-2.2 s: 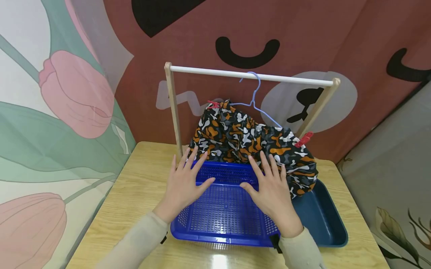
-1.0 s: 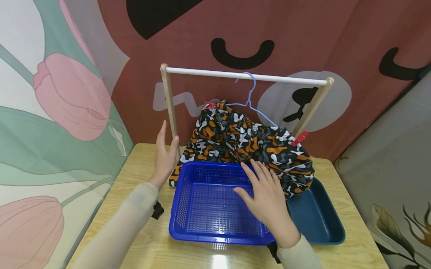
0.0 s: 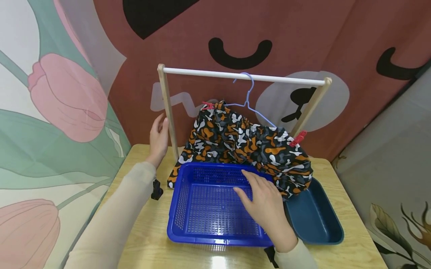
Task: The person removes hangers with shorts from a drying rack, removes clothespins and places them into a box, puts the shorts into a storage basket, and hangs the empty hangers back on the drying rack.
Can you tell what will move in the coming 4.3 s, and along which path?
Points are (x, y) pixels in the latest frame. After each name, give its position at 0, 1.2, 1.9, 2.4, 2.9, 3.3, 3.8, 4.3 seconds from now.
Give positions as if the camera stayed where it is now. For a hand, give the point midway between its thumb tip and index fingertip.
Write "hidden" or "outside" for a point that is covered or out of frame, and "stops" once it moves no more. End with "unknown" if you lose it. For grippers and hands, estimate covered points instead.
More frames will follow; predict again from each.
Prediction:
camouflage shorts: (242, 143) (242, 143) (242, 143) (242, 143) (246, 142) (251, 137) (252, 129) (251, 138)
light blue hanger: (247, 104) (247, 104) (247, 104) (247, 104) (248, 100) (263, 85) (263, 85) (261, 103)
red clothespin: (299, 139) (299, 139) (299, 139) (299, 139) (307, 127) (327, 119) (326, 118) (320, 133)
red clothespin: (209, 105) (209, 105) (209, 105) (209, 105) (204, 109) (207, 95) (207, 96) (207, 111)
left hand: (167, 115) (172, 115) (172, 114) (173, 116) (173, 116) (173, 116) (181, 114) (180, 109)
right hand: (240, 181) (281, 154) (305, 147) (299, 146) (310, 135) (328, 128) (327, 130) (322, 145)

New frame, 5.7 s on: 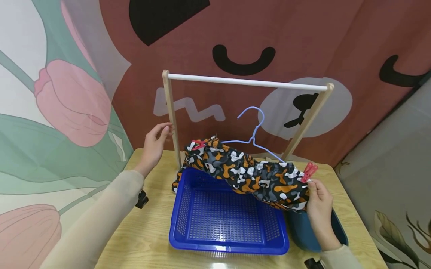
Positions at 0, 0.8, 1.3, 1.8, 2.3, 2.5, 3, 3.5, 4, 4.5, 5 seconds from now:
light blue hanger: (253, 140) (252, 143) (243, 145) (242, 146) (236, 146) stops
red clothespin: (308, 173) (308, 174) (300, 167) (300, 167) (297, 163) (297, 163) (298, 160) (308, 157) (323, 165) (332, 181) (332, 199)
red clothespin: (199, 145) (198, 148) (190, 152) (187, 154) (184, 157) stops
left hand: (172, 125) (199, 148) (192, 158) (191, 154) (189, 156) (189, 157) stops
right hand: (310, 182) (310, 184) (302, 175) (303, 168) (297, 165) (298, 166) (301, 162) (311, 159) (323, 165) (331, 180) (331, 197)

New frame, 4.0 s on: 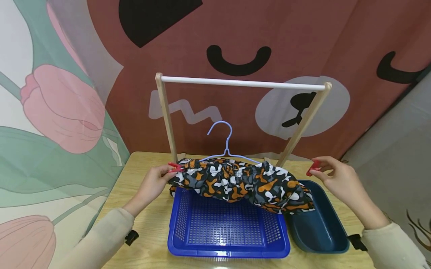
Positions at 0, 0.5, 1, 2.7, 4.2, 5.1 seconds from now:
red clothespin: (314, 168) (325, 182) (327, 199) (311, 222) stops
right hand: (315, 166) (324, 180) (326, 195) (320, 211) (296, 183) (237, 179)

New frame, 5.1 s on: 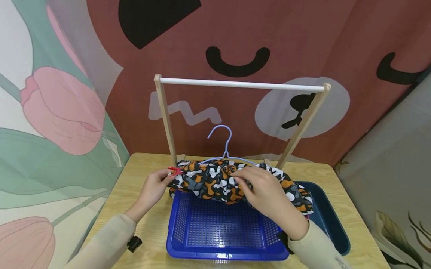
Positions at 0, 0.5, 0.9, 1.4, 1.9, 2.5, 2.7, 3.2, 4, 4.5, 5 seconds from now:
camouflage shorts: (234, 185) (248, 179) (242, 183) stops
red clothespin: (175, 171) (175, 171) (176, 171) (175, 172) hidden hidden hidden (173, 168) (171, 170) (180, 186) (201, 197)
right hand: (235, 179) (207, 180) (185, 178) (174, 172) (170, 173) (175, 170) (175, 168) (178, 165) (176, 169) (176, 183) (196, 195)

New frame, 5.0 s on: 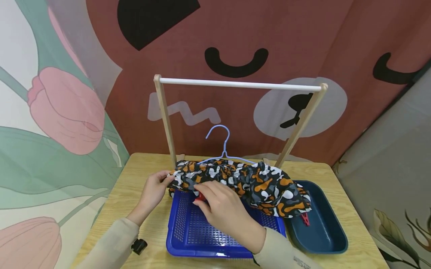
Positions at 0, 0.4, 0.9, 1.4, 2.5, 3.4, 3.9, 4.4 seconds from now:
red clothespin: (200, 197) (221, 201) (243, 204) (268, 208) (323, 212) (318, 219) (316, 229) (313, 239)
right hand: (195, 195) (217, 201) (241, 205) (267, 209) (320, 211) (318, 225) unknown

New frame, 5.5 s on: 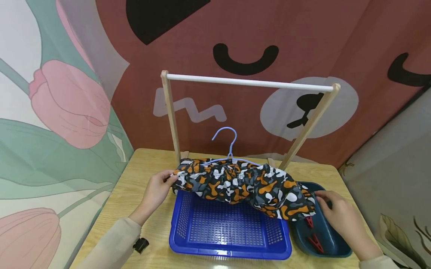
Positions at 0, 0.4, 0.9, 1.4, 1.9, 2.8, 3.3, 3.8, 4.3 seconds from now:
light blue hanger: (230, 156) (230, 156) (230, 156) (230, 157) (229, 157) (232, 155) (225, 156) (225, 157) (212, 153)
left hand: (179, 176) (179, 176) (179, 176) (179, 177) (179, 177) (182, 168) (197, 164) (197, 162) (187, 164)
right hand: (319, 197) (308, 187) (295, 180) (281, 170) (272, 167) (271, 172) (266, 173) (262, 171) (277, 170)

